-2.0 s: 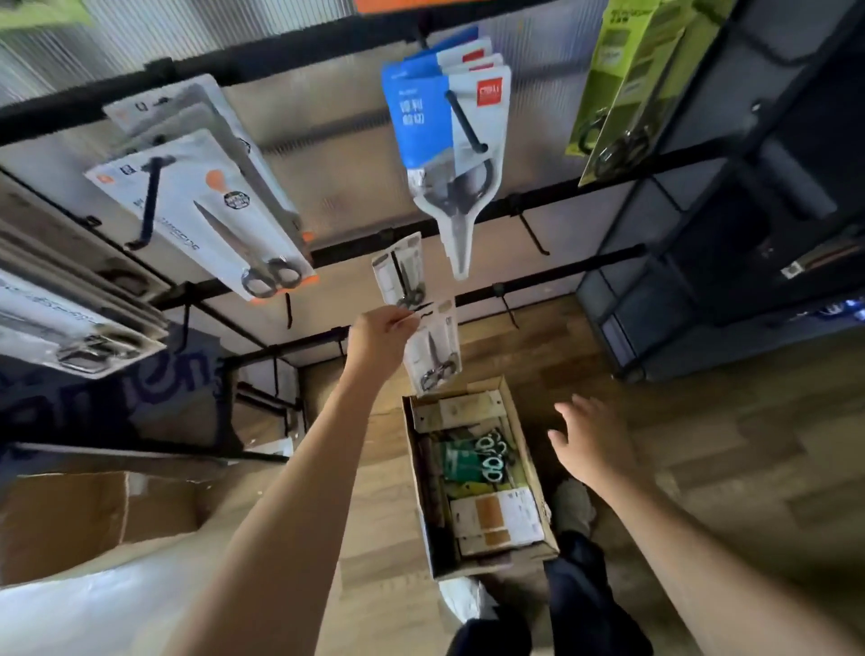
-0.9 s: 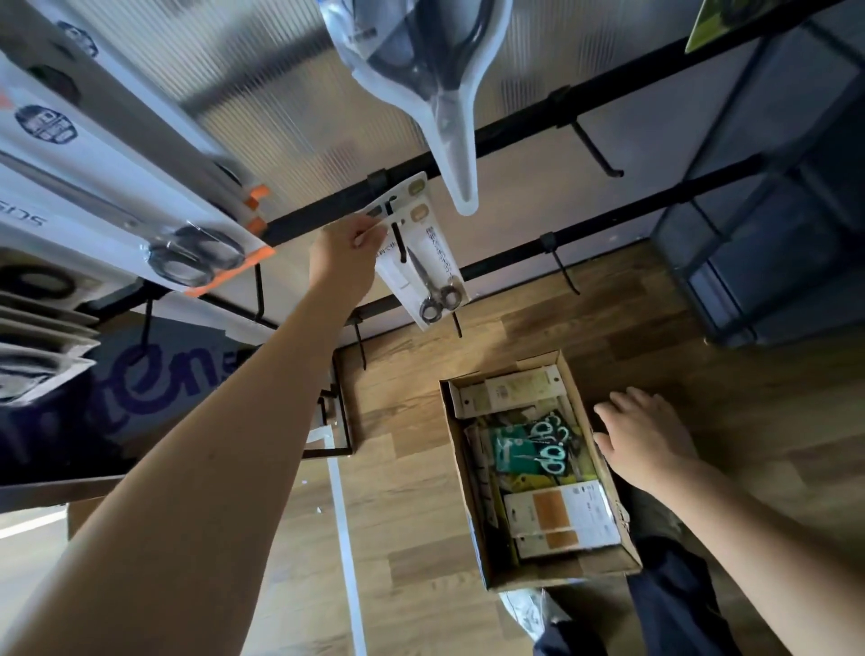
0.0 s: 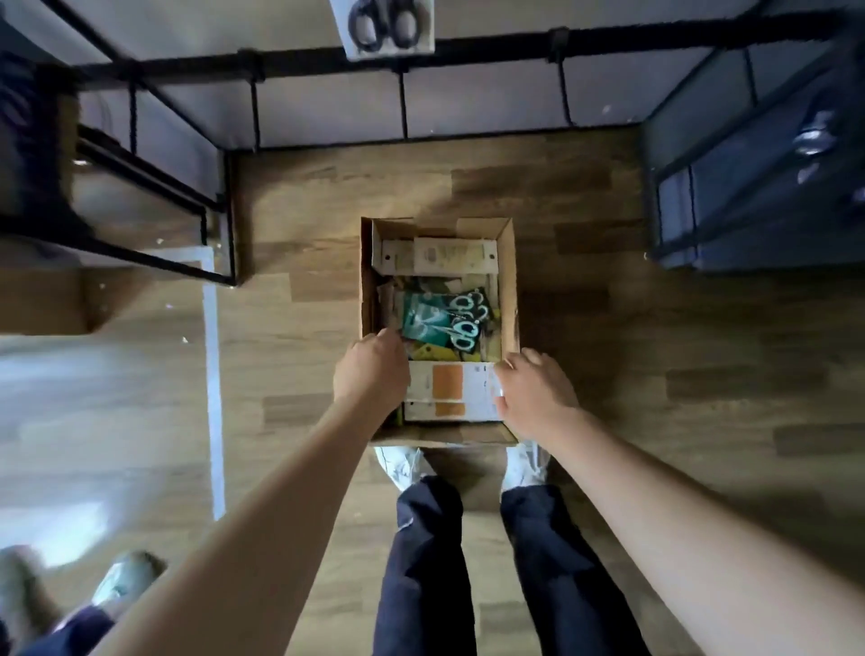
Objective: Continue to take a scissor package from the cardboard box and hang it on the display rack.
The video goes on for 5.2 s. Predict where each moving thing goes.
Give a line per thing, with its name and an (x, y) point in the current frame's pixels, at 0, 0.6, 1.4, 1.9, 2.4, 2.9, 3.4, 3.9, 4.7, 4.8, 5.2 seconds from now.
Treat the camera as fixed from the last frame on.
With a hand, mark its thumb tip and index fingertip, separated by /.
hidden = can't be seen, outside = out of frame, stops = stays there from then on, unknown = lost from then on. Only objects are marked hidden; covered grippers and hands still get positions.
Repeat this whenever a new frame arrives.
white scissors package: (450, 384) (450, 384) (450, 384) (453, 382) (445, 383) (452, 356) (366, 434) hidden hidden hidden hidden
teal scissors package: (441, 322) (441, 322) (441, 322) (435, 327) (458, 335) (510, 333) (604, 243) outside hidden hidden hidden
left hand: (392, 345)/(392, 352) (420, 405)/(414, 399) (432, 382)/(407, 360) (427, 384)/(407, 353) (428, 395)/(419, 370) (470, 403)/(448, 355) (283, 422)/(308, 438) unknown
right hand: (496, 390)/(493, 361) (485, 389)/(479, 371) (441, 334)/(435, 298) (445, 330)/(439, 322) (482, 338)/(476, 336) (550, 335)/(540, 333) (657, 260)/(640, 237) outside unknown

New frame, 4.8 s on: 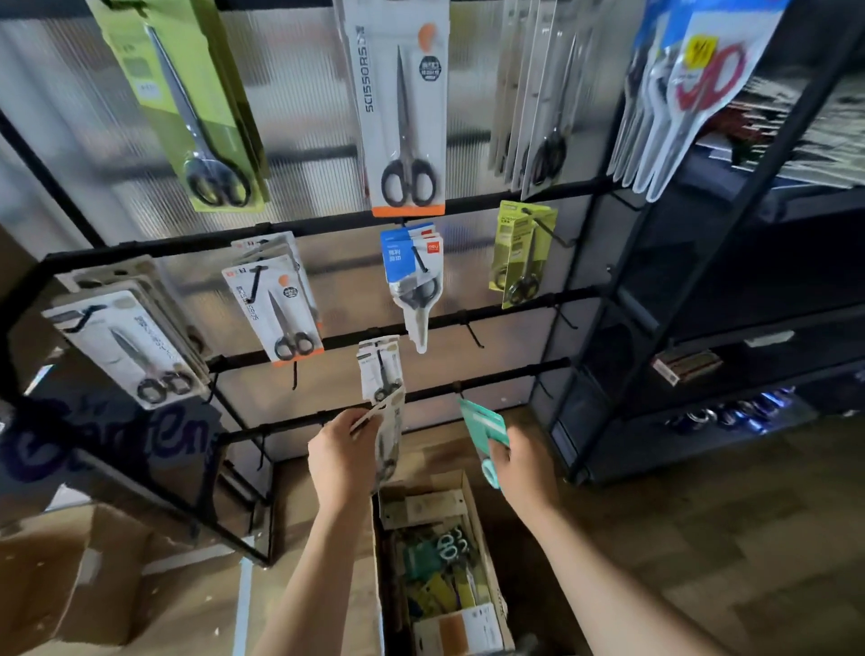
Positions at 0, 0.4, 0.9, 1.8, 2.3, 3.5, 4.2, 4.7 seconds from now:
white scissors package: (387, 438) (381, 452) (390, 473) (453, 571) (471, 580) (429, 576) (400, 463) (392, 404)
teal scissors package: (485, 438) (468, 442) (444, 453) (464, 481) (475, 491) (472, 520) (455, 480) (441, 467)
left hand: (373, 413)/(370, 412) (349, 412)/(355, 404) (358, 418)/(362, 407) (419, 477)/(418, 477) (441, 505)/(425, 488) (418, 492)/(425, 490) (388, 412)/(389, 423) (377, 371)/(379, 376)
right hand: (491, 440)/(494, 446) (477, 444)/(480, 455) (452, 451)/(458, 464) (464, 487)/(467, 495) (473, 497)/(476, 504) (473, 496)/(476, 510) (457, 457)/(459, 467) (444, 446)/(449, 457)

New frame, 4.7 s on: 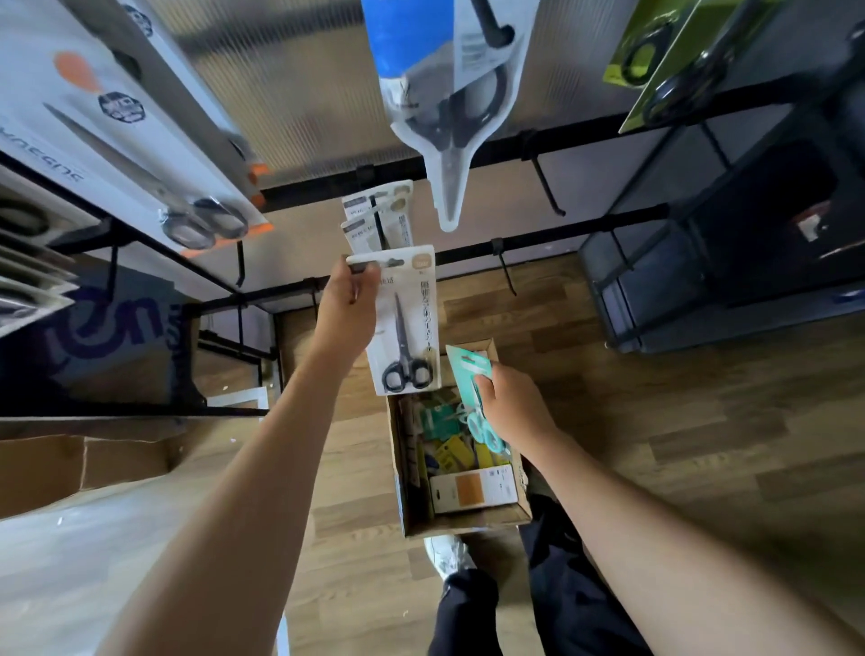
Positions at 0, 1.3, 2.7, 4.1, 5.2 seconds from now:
white scissors package: (400, 321) (398, 298) (381, 259) stops
teal scissors package: (474, 398) (486, 403) (491, 382) (556, 253) (529, 197)
left hand: (373, 263)/(376, 275) (370, 249)/(372, 262) (387, 300)/(369, 292) (459, 440)/(457, 442) (486, 411)/(482, 409)
right hand: (480, 370)/(486, 380) (492, 386)/(495, 389) (504, 375)/(506, 362) (578, 214)/(579, 212) (560, 158)/(558, 160)

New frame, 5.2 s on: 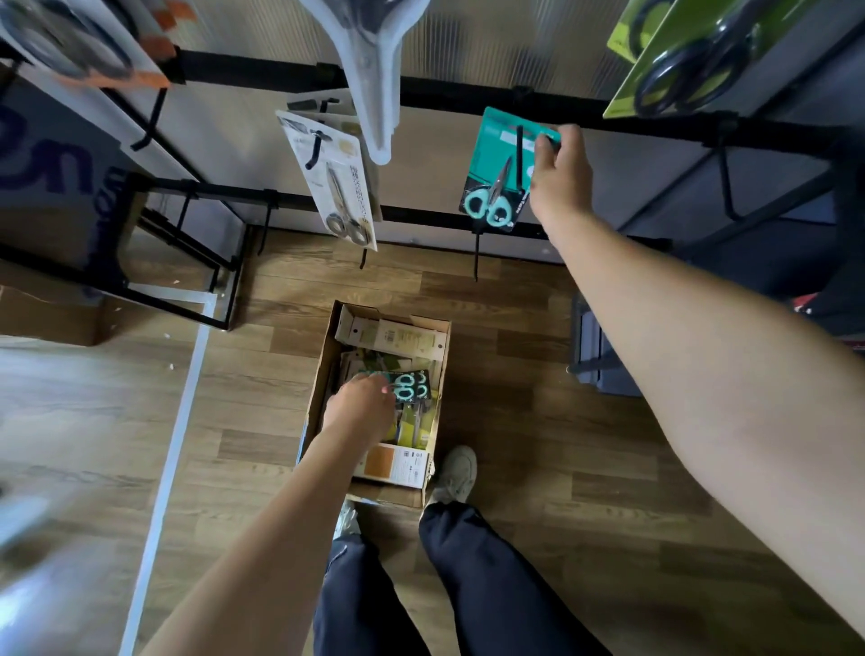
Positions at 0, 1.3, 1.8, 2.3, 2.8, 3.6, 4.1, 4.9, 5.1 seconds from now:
white scissors package: (388, 463) (388, 463) (388, 463) (388, 463) (376, 467) (311, 417) (209, 432) outside (64, 587)
teal scissors package: (400, 388) (400, 388) (400, 388) (400, 388) (389, 399) (363, 366) (356, 386) (355, 428) (403, 444)
left hand: (386, 385)/(387, 382) (340, 468)/(337, 474) (352, 458)/(363, 437) (352, 456)/(356, 433) (342, 451)/(347, 444) (289, 429)/(298, 428) (180, 421)/(198, 421) outside (67, 463)/(60, 471)
right hand: (548, 132)/(550, 137) (392, 463)/(396, 431) (386, 403)/(388, 384) (382, 398)/(384, 365) (399, 405)/(398, 398) (375, 390)/(375, 377) (351, 414)/(358, 406) (323, 489)/(342, 472) (391, 477)/(401, 485)

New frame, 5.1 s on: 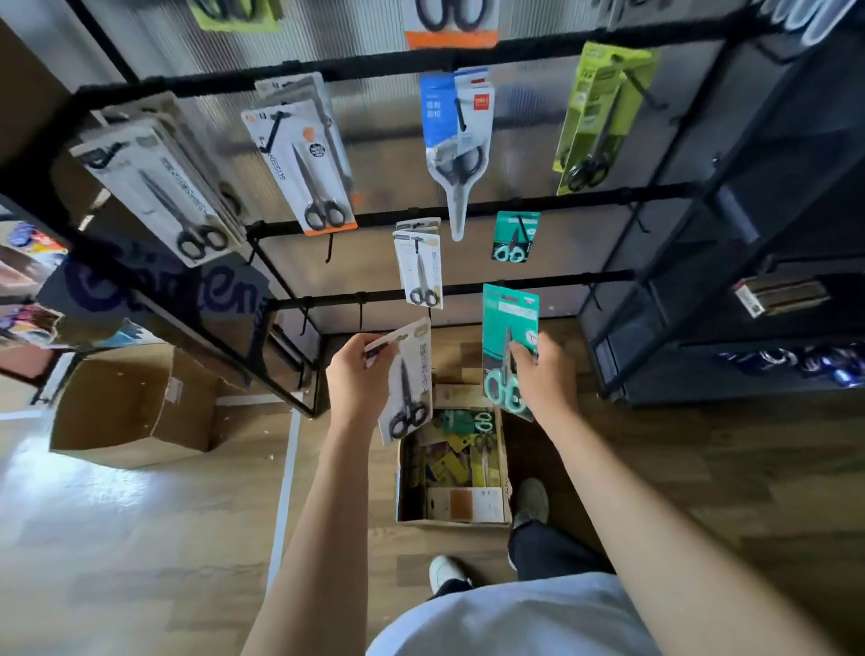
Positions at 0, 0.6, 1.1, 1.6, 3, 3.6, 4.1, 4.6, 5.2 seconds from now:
white scissors package: (406, 379) (434, 300) (434, 285) (426, 283) (420, 288) (420, 273) stops
teal scissors package: (510, 349) (522, 329) (531, 320) (525, 310) (530, 302) (527, 277) (526, 275) (533, 277) (520, 254)
left hand: (392, 342)/(390, 345) (419, 278)/(426, 279) (410, 263)/(417, 266) (404, 255)/(410, 257) (401, 250)/(411, 253) (406, 249)/(399, 241) (423, 313)/(416, 310) (444, 317)/(439, 313) (445, 330)/(439, 325)
right hand: (514, 338)/(518, 350) (527, 311)/(533, 318) (535, 305)/(540, 312) (530, 296)/(534, 302) (537, 291)/(540, 293) (534, 260)/(536, 266) (531, 259)/(533, 261) (538, 255)/(539, 265) (528, 238)/(529, 246)

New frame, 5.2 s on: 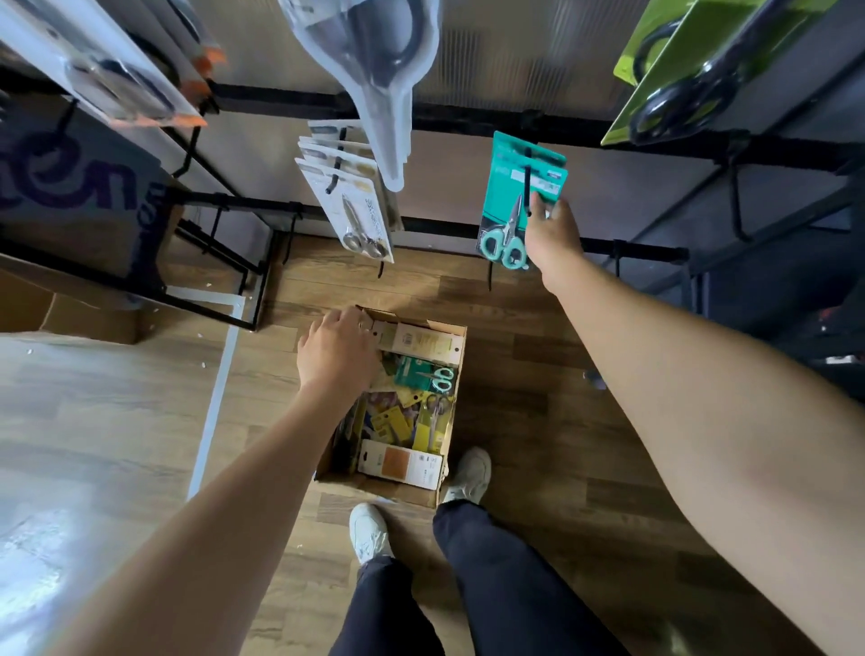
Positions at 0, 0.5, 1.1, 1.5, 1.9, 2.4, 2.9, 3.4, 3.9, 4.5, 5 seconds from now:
teal scissors package: (518, 211) (514, 191) stops
white scissors package: (400, 464) (400, 464) (400, 464) (400, 464) (400, 464) (400, 464) (400, 469) (372, 449) (309, 418) (154, 492) outside
yellow-green scissors package: (431, 422) (431, 422) (431, 422) (431, 422) (431, 422) (431, 422) (434, 438) (411, 422) (384, 406) (352, 402) (309, 419)
left hand: (361, 327)/(359, 311) (343, 396)/(341, 381) (285, 480)/(286, 465) (363, 451)/(363, 442) (372, 451)/(375, 437) (370, 450)/(371, 430) (375, 442)/(370, 451) (354, 438)/(343, 425) (296, 415)/(299, 412) (151, 471)/(154, 457) (2, 506)/outside
right hand: (534, 193)/(534, 203) (479, 349)/(499, 345) (401, 461)/(414, 447) (407, 430)/(414, 415) (428, 411)/(426, 399) (430, 409)/(419, 394) (433, 411)/(429, 397) (427, 418)/(423, 405) (409, 430)/(409, 404) (383, 478)/(393, 446) (310, 509)/(324, 488)

